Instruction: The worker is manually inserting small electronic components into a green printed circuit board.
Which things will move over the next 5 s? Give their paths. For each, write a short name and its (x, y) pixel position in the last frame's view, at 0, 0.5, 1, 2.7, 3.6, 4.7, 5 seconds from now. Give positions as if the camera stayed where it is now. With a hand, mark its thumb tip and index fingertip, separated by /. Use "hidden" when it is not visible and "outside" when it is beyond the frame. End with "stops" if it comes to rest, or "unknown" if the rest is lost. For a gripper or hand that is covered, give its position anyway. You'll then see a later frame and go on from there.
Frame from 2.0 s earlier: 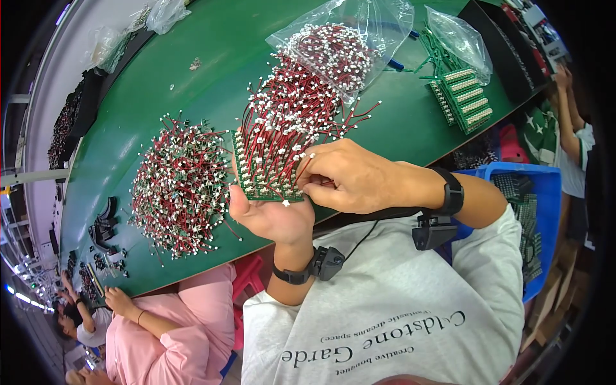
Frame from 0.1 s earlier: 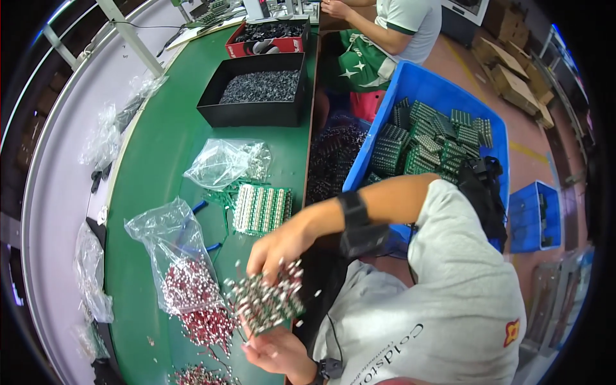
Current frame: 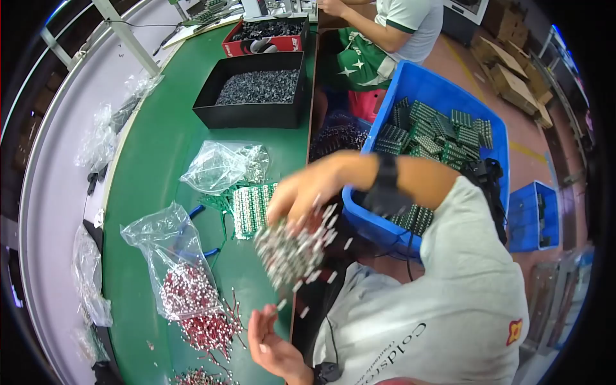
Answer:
green circuit board filled with red wires: (292, 253) (346, 87) hidden hidden hidden hidden hidden
green circuit board with white sockets: (254, 210) (254, 210) (254, 210) (256, 208) (245, 383) (239, 377) (242, 376)
left hand: (255, 348)/(249, 315) (285, 324)/(278, 320) (299, 316)/(283, 318) (295, 309)/(282, 307) outside/(218, 377) outside/(215, 374) outside/(223, 368)
right hand: (294, 232)/(282, 233) (358, 81)/(358, 86) (355, 106)/(358, 104) (278, 223)/(243, 178) (259, 361)/(233, 356) (210, 351)/(204, 352) (221, 356)/(217, 356)

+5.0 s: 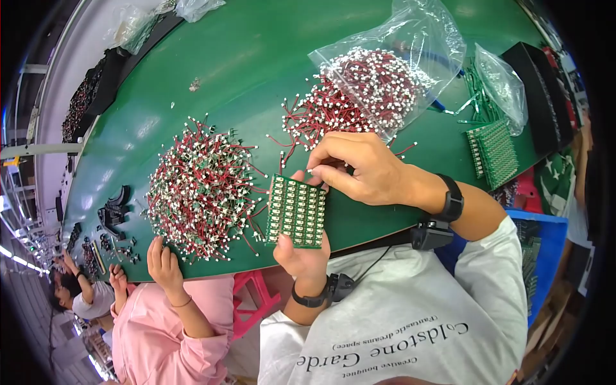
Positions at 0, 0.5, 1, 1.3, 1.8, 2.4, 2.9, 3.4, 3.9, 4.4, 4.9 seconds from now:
green circuit board with white sockets: (296, 212) (303, 216) (306, 223) (307, 222) (306, 225) (259, 232) (287, 219) (300, 221) (304, 223) (303, 223) (285, 218)
red wire with white connectors: (297, 155) (304, 160) (312, 166) (313, 165) (312, 167) (256, 183) hidden hidden hidden hidden hidden
red wire with white connectors: hidden hidden hidden hidden hidden hidden (297, 173) (305, 171) (308, 172) (313, 170) hidden
left hand: (280, 235)/(277, 178) (297, 240)/(286, 184) (327, 247)/(287, 185) (333, 245)/(288, 183) (345, 243)/(293, 186) (268, 253)/(237, 198) (281, 242)/(269, 184) (317, 244)/(276, 183) (327, 246)/(284, 186) (333, 244)/(288, 186) (296, 236)/(267, 182)
right hand: (321, 173)/(316, 167) (316, 182)/(314, 175) (319, 188)/(322, 184) (321, 187)/(330, 185) (321, 189)/(330, 184) (345, 187)/(342, 177) (326, 179)/(328, 174) (319, 185)/(317, 178) (317, 195)/(320, 187) (321, 191)/(321, 183) (367, 164)/(362, 156)

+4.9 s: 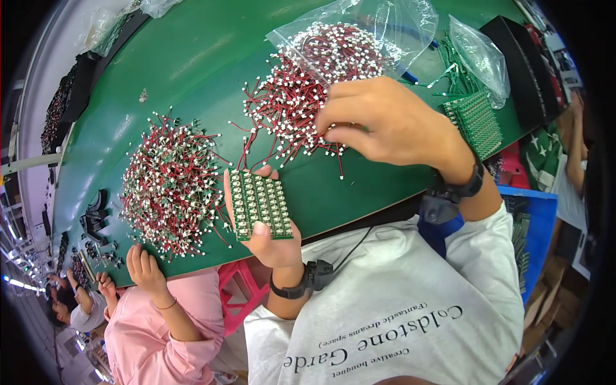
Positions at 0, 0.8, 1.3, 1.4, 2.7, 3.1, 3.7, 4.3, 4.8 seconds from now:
green circuit board with white sockets: (260, 205) (261, 198) (258, 212) (256, 216) (283, 175) (242, 197) (235, 206) (253, 206) (265, 194)
red wire with white connectors: hidden (294, 151) (279, 162) (277, 168) hidden hidden hidden hidden hidden
left hand: (263, 223)/(233, 169) (252, 216)/(239, 163) (249, 243)/(253, 172) (248, 248)/(245, 174) (265, 187)/(272, 162) (216, 205)/(239, 164) (205, 216)/(221, 183) (228, 218)/(245, 173) (242, 205)/(259, 158)
right hand: (335, 141)/(329, 132) (310, 143)/(304, 139) (282, 186)/(281, 176) (285, 190)/(285, 181) (323, 159)/(325, 145) (339, 129)/(337, 123) (329, 118)/(328, 110) (359, 110)/(351, 96) (373, 115)/(358, 108)

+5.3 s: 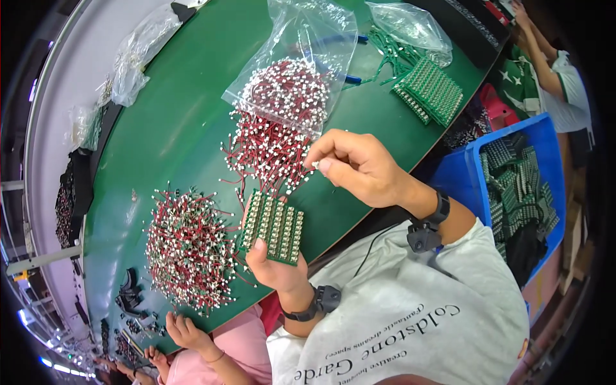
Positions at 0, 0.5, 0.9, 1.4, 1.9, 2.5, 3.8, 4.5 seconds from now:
green circuit board with white sockets: (272, 228) (294, 221) (304, 220) (307, 218) (307, 222) (289, 227) (291, 229) (298, 231)
red wire with white connectors: (314, 166) hidden hidden hidden hidden (291, 193) (292, 192) (311, 196)
left hand: (255, 242)/(257, 199) (297, 237)/(273, 191) (313, 238)/(279, 190) (322, 233)/(282, 188) (325, 236)/(286, 193) (280, 246)/(264, 199) (287, 251)/(262, 198) (307, 253)/(269, 196)
right hand: (324, 166)/(312, 169) (305, 222)/(308, 214) (310, 196)/(313, 192) (314, 196)/(319, 191) (320, 193)/(330, 192) (318, 196)/(307, 185) (318, 204)/(317, 199) (323, 206)/(316, 198)

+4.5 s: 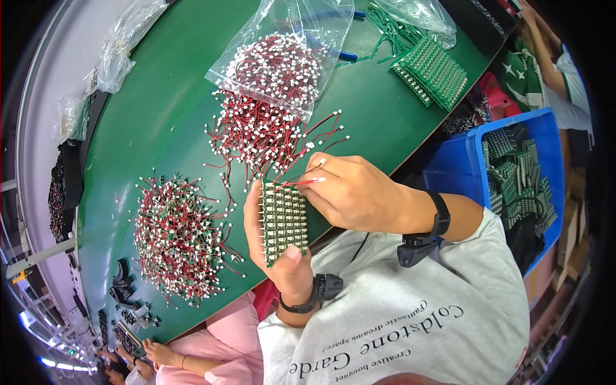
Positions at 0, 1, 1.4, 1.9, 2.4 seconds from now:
green circuit board with white sockets: (285, 220) (279, 222) (281, 221) (278, 220) (271, 231)
red wire with white connectors: (299, 183) (288, 180) (290, 181) (289, 183) (284, 195)
left hand: (294, 246)/(254, 183) (281, 245)/(244, 186) (284, 244)/(247, 186) (282, 245)/(246, 185) (271, 254)/(241, 197)
right hand: (313, 192)/(305, 184) (308, 191)/(309, 185) (308, 193)/(307, 187) (307, 195)/(303, 188) (300, 204)/(295, 194)

